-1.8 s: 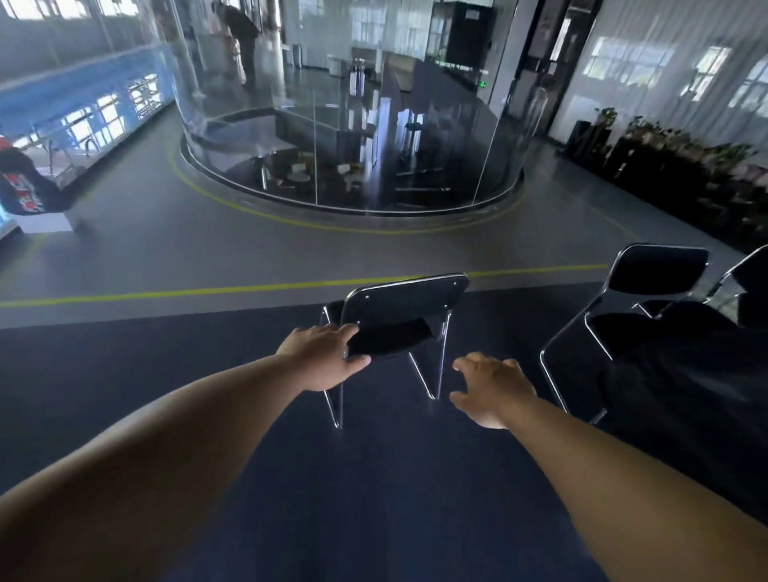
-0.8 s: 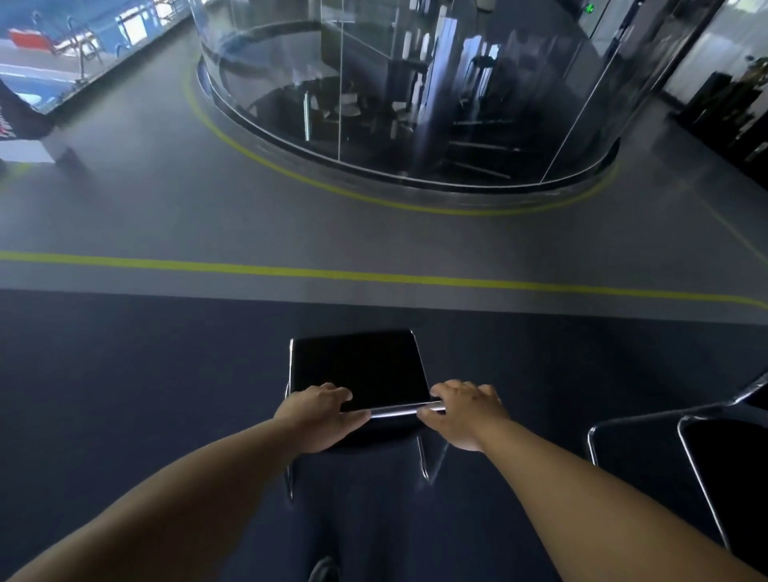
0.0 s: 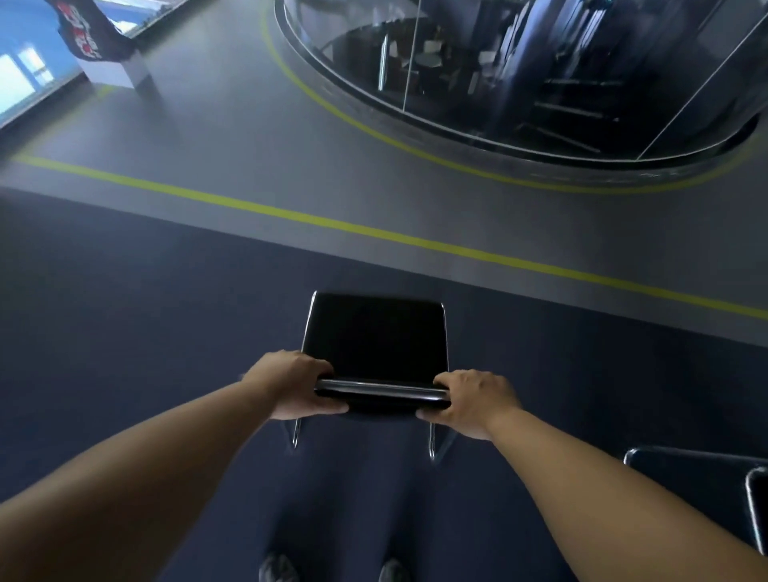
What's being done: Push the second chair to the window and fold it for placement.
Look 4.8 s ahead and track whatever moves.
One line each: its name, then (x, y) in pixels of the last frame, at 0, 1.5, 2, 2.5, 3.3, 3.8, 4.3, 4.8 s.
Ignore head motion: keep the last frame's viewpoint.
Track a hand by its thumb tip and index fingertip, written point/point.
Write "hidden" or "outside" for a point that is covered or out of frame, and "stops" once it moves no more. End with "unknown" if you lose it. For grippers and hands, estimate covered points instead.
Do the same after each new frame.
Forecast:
black chair with chrome frame: (377, 360) (150, 380) (119, 388) (53, 431) outside outside outside outside
left hand: (347, 405)/(324, 386) (21, 433)/outside (15, 396)/(4, 419) outside outside outside outside unknown
right hand: (415, 410)/(435, 386) (101, 376)/(131, 346) (81, 336)/(88, 321) (3, 319)/(13, 305) outside outside outside unknown

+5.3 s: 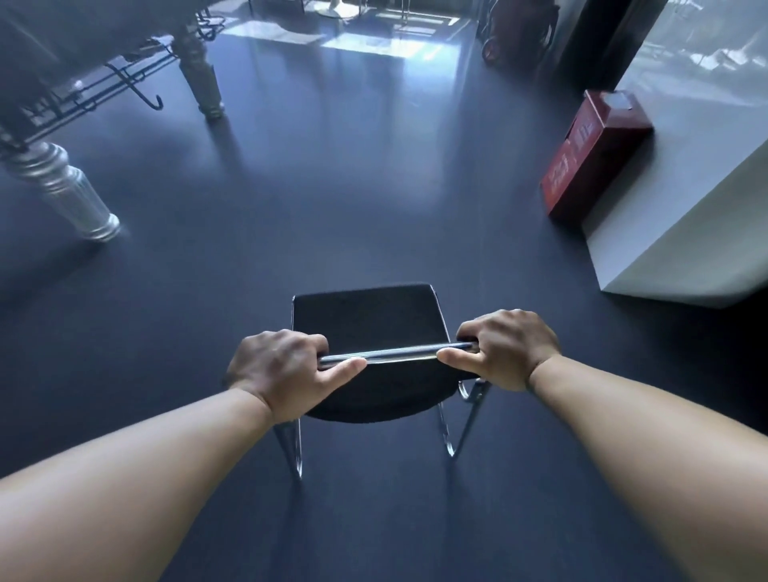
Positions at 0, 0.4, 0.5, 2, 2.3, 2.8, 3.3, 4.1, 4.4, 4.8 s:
black chair with chrome frame: (376, 354) (386, 264) (384, 246) (355, 58) (354, 41) (341, 19) (342, 2) outside outside outside
left hand: (358, 361)/(308, 366) (370, 256)/(325, 272) (370, 237)/(327, 253) (345, 49)/(322, 62) (337, 35)/(319, 49) (329, 10)/(314, 22) outside/(326, 0) outside outside outside
right hand: (442, 351)/(471, 347) (436, 254)/(457, 262) (433, 235)/(453, 244) (382, 53)/(400, 71) (372, 39)/(393, 54) (361, 18)/(379, 36) outside/(384, 17) outside outside outside

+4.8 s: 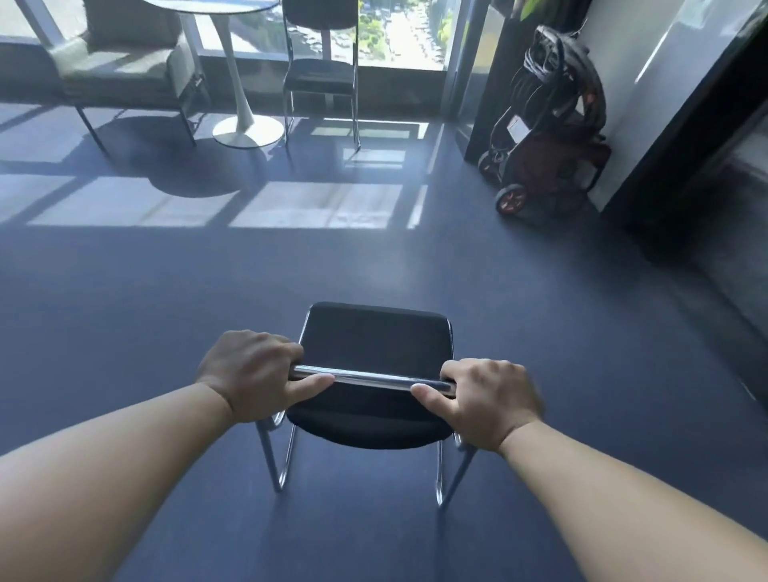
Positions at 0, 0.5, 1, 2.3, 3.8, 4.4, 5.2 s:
black chair with chrome frame: (373, 377) (374, 267) (392, 184) (390, 78) (412, 22) (418, 11) (423, 6)
left hand: (326, 379)/(284, 369) (358, 254)/(315, 264) (389, 171)/(353, 188) (381, 67)/(359, 78) (405, 14)/(390, 25) (414, 2)/(399, 18) outside/(399, 8)
right hand: (418, 386)/(462, 391) (425, 264)/(458, 273) (437, 174)/(456, 187) (412, 76)/(429, 91) (427, 21)/(440, 32) (434, 10)/(444, 20) (432, 3)/(438, 19)

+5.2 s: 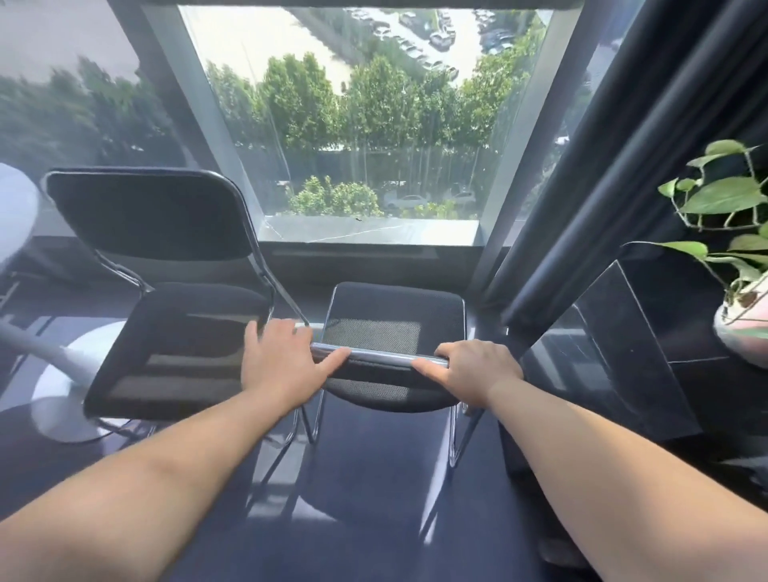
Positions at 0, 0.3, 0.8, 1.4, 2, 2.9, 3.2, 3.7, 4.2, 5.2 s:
black chair with chrome frame: (390, 350) (389, 354) (371, 341) (351, 332) (342, 320) (370, 324) (357, 311) (349, 288) (357, 284) (363, 256)
left hand: (345, 346)/(309, 349) (345, 349)/(291, 338) (325, 325)/(285, 311) (317, 273)/(317, 232) (323, 254)/(333, 210) (335, 335)/(306, 290) (319, 307)/(306, 259) (300, 245)/(303, 214) (312, 225)/(327, 195) (335, 191)/(341, 179)
right hand: (416, 361)/(444, 370) (412, 363)/(436, 369) (377, 357)/(402, 380) (319, 337)/(337, 373) (306, 317)/(324, 348) (335, 271)/(313, 237) (338, 252)/(326, 215) (353, 214)/(367, 182) (380, 199)/(401, 183) (426, 205)/(422, 192)

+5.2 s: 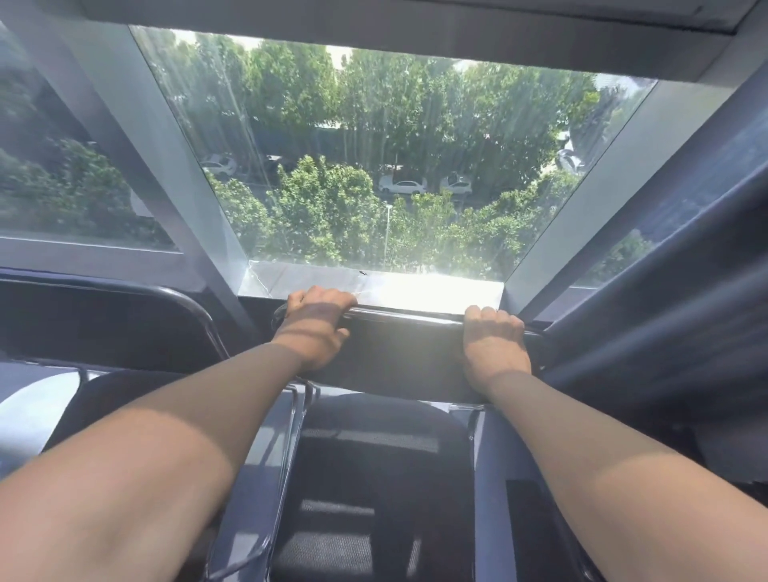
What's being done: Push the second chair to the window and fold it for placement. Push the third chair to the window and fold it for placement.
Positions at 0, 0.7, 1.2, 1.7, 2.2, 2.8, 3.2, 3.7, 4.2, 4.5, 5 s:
black chair with chrome frame: (384, 432) (391, 442) (328, 545) hidden hidden hidden hidden hidden hidden hidden hidden
left hand: (347, 321)/(356, 299) (351, 329)/(353, 290) outside unknown
right hand: (476, 351)/(469, 328) (473, 346)/(471, 322) (197, 419)/(189, 376) unknown

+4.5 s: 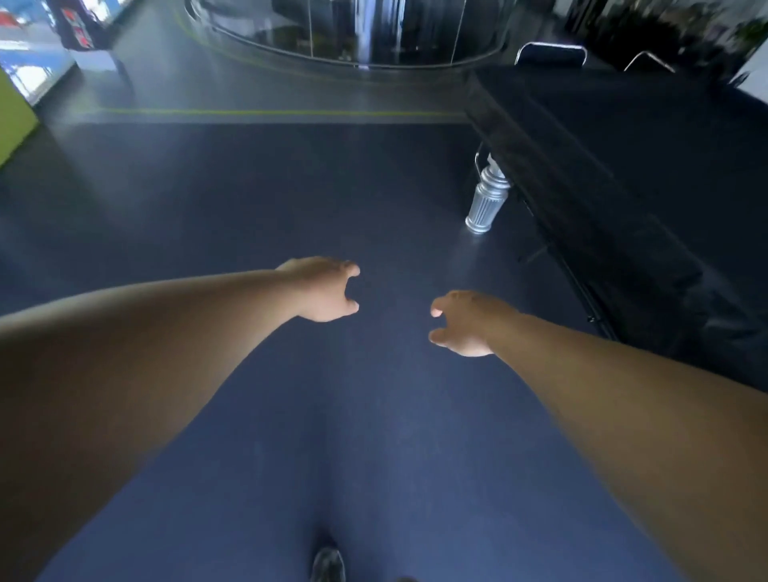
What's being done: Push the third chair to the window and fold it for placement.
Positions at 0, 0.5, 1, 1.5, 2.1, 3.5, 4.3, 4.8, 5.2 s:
black chair with chrome frame: (551, 56) (551, 56) (551, 56) (551, 56) (551, 56) (546, 67) (547, 75) (544, 72) (534, 73)
left hand: (358, 299)/(357, 265) (379, 128)/(380, 117) (383, 63)/(387, 59) (421, 39)/(426, 38) (466, 17)/(474, 19) (565, 37)/(572, 47) (562, 43)/(564, 62) stops
right hand: (433, 330)/(430, 308) (420, 153)/(420, 152) (411, 81)/(414, 84) (440, 55)/(443, 59) (478, 33)/(483, 39) (551, 40)/(553, 51) (550, 41)/(545, 58) (551, 39)/(543, 56) (550, 39)/(538, 56)

